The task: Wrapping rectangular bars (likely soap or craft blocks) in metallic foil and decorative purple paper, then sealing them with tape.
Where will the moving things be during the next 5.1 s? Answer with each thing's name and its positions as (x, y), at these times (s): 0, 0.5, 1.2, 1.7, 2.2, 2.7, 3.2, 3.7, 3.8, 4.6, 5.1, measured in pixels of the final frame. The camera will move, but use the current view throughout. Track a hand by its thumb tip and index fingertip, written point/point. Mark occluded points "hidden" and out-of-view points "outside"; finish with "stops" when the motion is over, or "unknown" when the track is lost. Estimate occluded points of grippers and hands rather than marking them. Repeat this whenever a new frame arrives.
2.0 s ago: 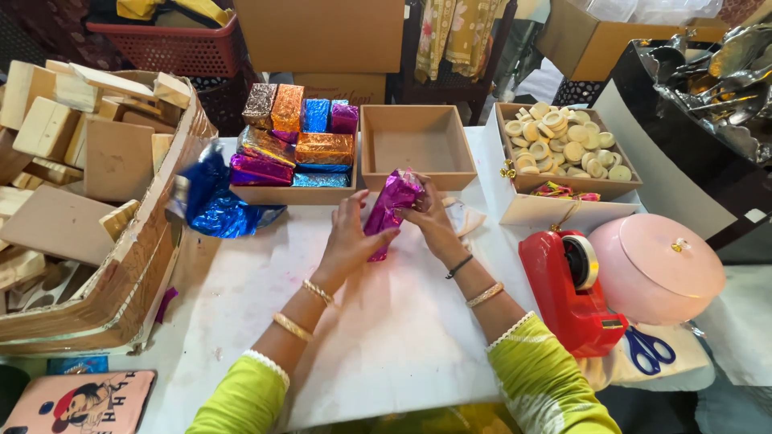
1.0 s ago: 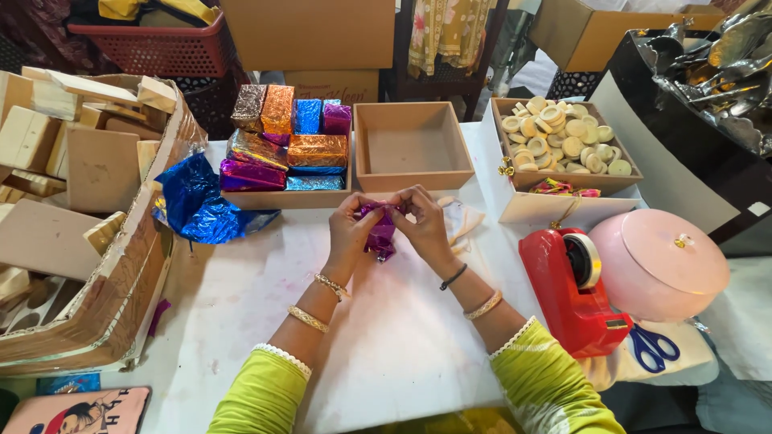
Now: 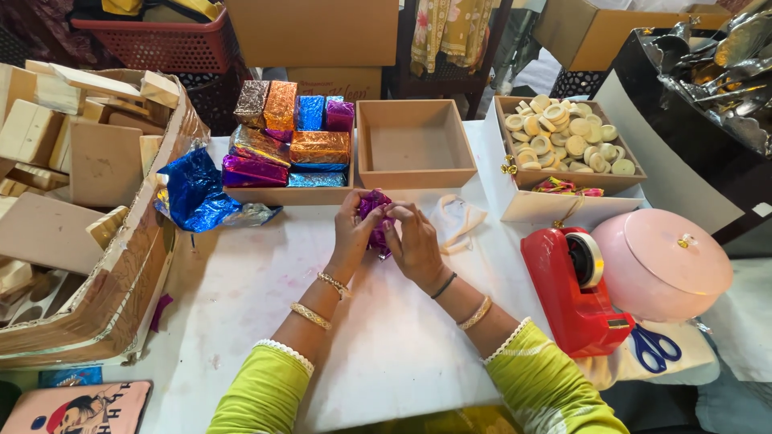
left hand: (380, 206)/(377, 197) (376, 203)/(376, 198) (367, 211)/(358, 208) (367, 209)/(362, 205) (369, 210)/(367, 206) (369, 206)/(368, 203) (374, 208)/(374, 193) (377, 205)/(374, 196) stops
right hand: (387, 222)/(391, 211) (400, 210)/(404, 202) (393, 213)/(396, 203) (395, 211)/(398, 202) (390, 211)/(399, 200) (390, 211)/(399, 200) (387, 214)/(389, 203) (385, 212)/(394, 193) (388, 206)/(395, 189) (387, 204)/(383, 199) (386, 208)/(387, 201)

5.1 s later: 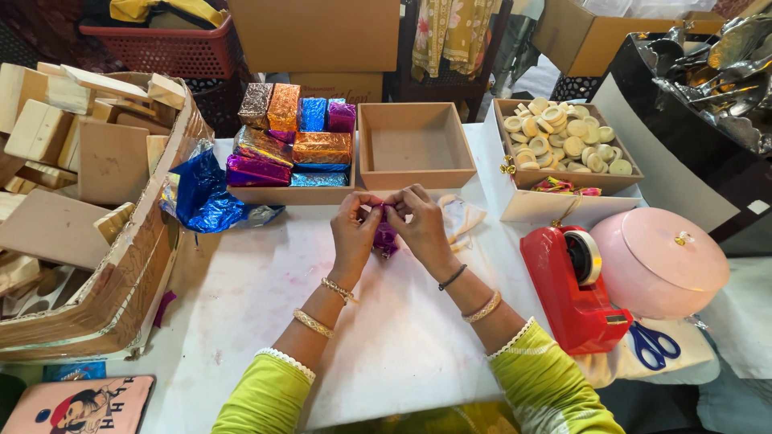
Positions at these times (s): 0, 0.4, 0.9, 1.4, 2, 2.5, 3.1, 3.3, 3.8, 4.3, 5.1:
right hand: (389, 210)/(390, 203) (394, 208)/(396, 203) (394, 215)/(394, 208) (391, 219)/(386, 204) (473, 240)/(488, 223) (617, 300)/(626, 292) (614, 304)/(619, 304) (621, 304)/(624, 303) (626, 322)/(646, 311) (612, 336)/(615, 341) (397, 196)/(403, 197)

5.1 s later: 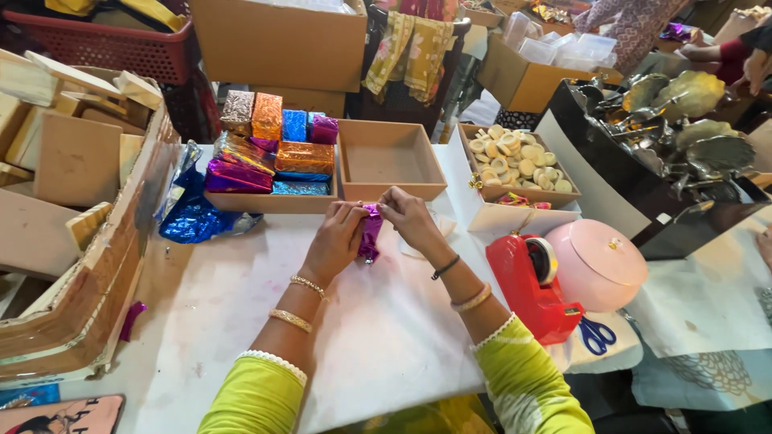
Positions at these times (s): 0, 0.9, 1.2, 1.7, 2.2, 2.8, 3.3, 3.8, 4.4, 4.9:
purple foil-wrapped bar: (369, 231) (368, 230) (369, 230) (365, 228) (354, 204) (374, 224) (374, 229) (373, 232) stops
left hand: (360, 225)/(366, 212) (361, 221)/(363, 212) (362, 220)/(367, 202) (371, 221)/(362, 190) (339, 198)/(324, 177) (366, 237)/(356, 218) (375, 222)/(366, 201) (375, 223)/(369, 201) (373, 227)/(373, 207) (375, 229)/(374, 212)
right hand: (378, 206)/(383, 207) (369, 208)/(375, 202) (378, 213)/(378, 202) (382, 219)/(378, 208) (401, 195)/(382, 195) (380, 226)/(380, 194) (381, 224)/(371, 203) (382, 218)/(375, 211) (380, 215)/(380, 210) (378, 212)/(379, 206)

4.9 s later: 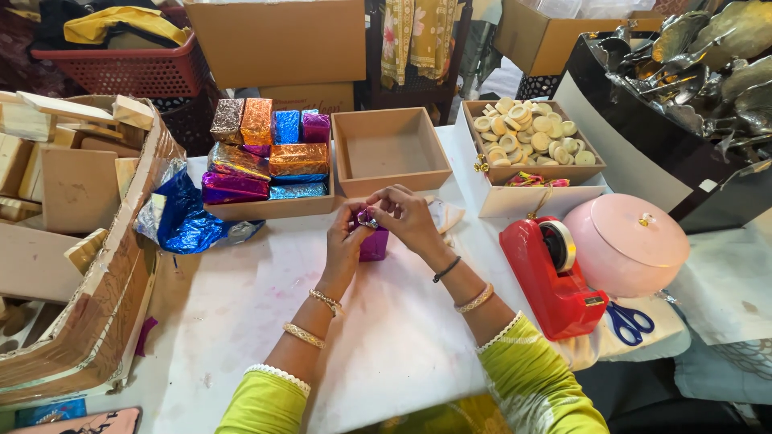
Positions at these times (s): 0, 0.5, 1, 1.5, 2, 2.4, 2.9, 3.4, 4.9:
left hand: (372, 226)/(370, 209) (369, 227)/(367, 206) (371, 225)/(366, 204) (372, 225)/(367, 203) (372, 226)/(370, 207) (373, 221)/(371, 212) (373, 219)/(372, 212) (370, 220)/(369, 211) (360, 215)/(358, 215)
right hand: (372, 209)/(373, 202) (378, 219)/(378, 213) (378, 210)/(375, 206) (375, 208)/(380, 206) (376, 212)/(376, 198) (377, 210)/(387, 181) (382, 208)/(395, 185) (367, 234)/(379, 195) (377, 218)/(378, 198)

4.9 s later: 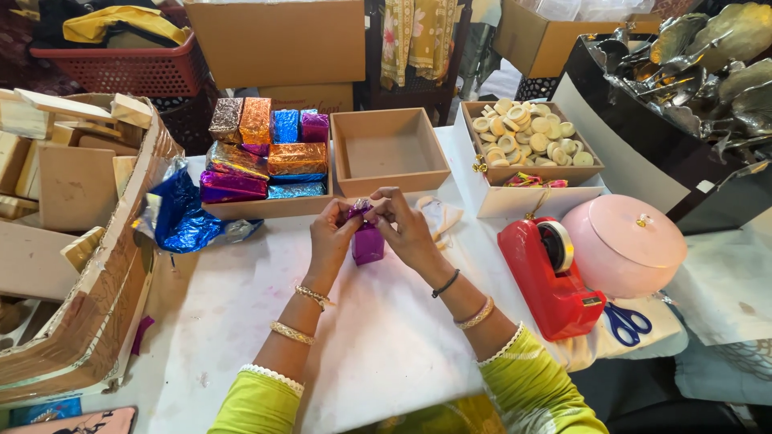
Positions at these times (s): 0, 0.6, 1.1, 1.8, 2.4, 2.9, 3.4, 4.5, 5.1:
left hand: (360, 215)/(358, 214) (351, 219)/(341, 223) (355, 227)/(356, 218) (368, 243)/(371, 228) (358, 230)/(356, 207) (358, 226)/(360, 211) (356, 230)/(361, 213) (353, 233)/(358, 224) (356, 236)/(364, 223)
right hand: (376, 217)/(378, 197) (376, 217)/(373, 198) (376, 217)/(374, 198) (370, 213)/(370, 209) (368, 223)/(366, 217) (370, 231)/(363, 222) (373, 228)/(369, 223) (610, 300)/(614, 295) (592, 285)/(590, 282)

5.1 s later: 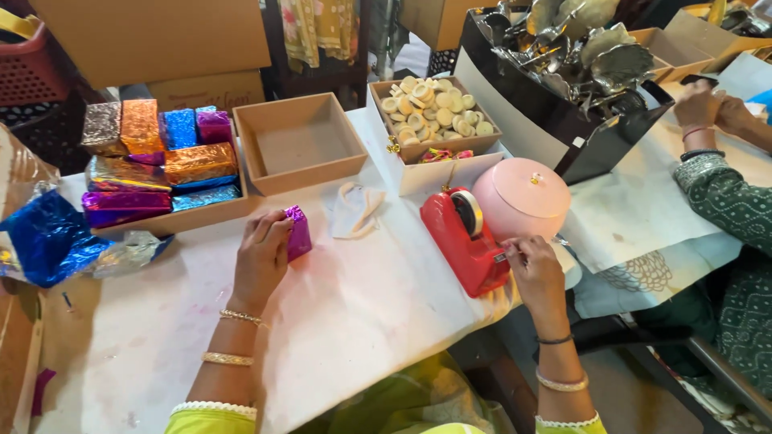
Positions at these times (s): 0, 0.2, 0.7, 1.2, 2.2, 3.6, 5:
purple foil-wrapped bar: (296, 233) (297, 231) (297, 233) (297, 231) (292, 231) (294, 235) (296, 211)
left hand: (284, 236)/(290, 221) (286, 235)/(291, 221) (285, 236)/(289, 221) (285, 234)/(289, 222) (283, 235)/(285, 223) (287, 237)/(282, 225) (300, 241)/(302, 218)
right hand: (509, 247)/(507, 244) (498, 248)/(502, 246) (498, 247)/(501, 249) (508, 256)/(522, 239) (449, 293)/(452, 289) (295, 218)/(300, 208) (324, 198)/(305, 207)

